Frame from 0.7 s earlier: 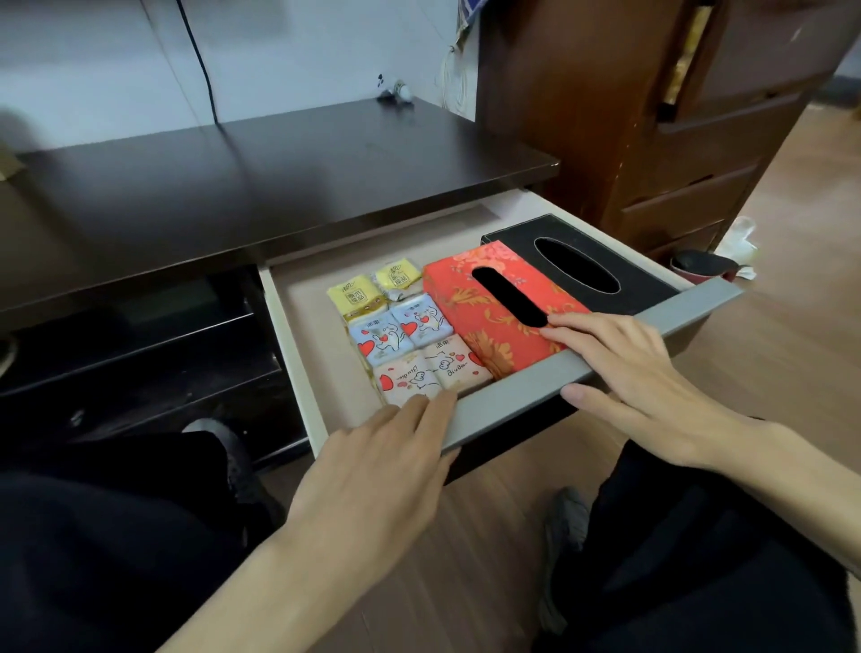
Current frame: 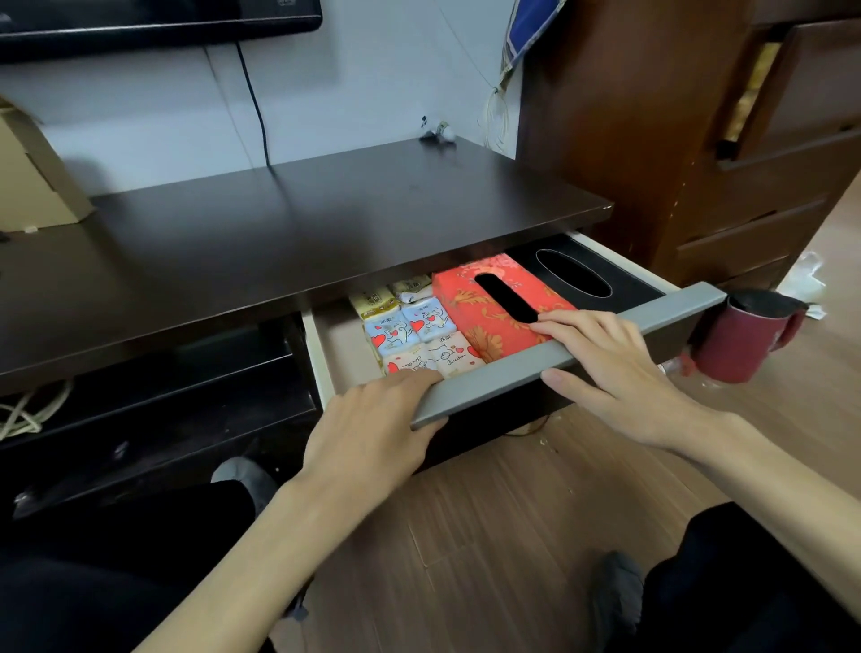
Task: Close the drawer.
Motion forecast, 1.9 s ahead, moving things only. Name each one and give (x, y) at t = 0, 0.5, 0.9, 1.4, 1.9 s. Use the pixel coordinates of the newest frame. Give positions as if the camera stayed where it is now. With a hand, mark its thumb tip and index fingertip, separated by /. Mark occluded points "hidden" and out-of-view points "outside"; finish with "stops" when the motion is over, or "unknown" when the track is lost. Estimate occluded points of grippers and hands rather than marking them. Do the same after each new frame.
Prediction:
dark wooden drawer with silver handle: (518, 364) (502, 348) (490, 335) (454, 302) (433, 299)
left hand: (446, 417)/(444, 382) (341, 451)/(291, 403) (397, 434)/(307, 390) (376, 367)/(308, 330) (365, 343)/(315, 302)
right hand: (545, 364)/(530, 326) (577, 329)/(658, 283) (551, 314)/(615, 294) (497, 285)/(553, 267) (451, 319)/(482, 285)

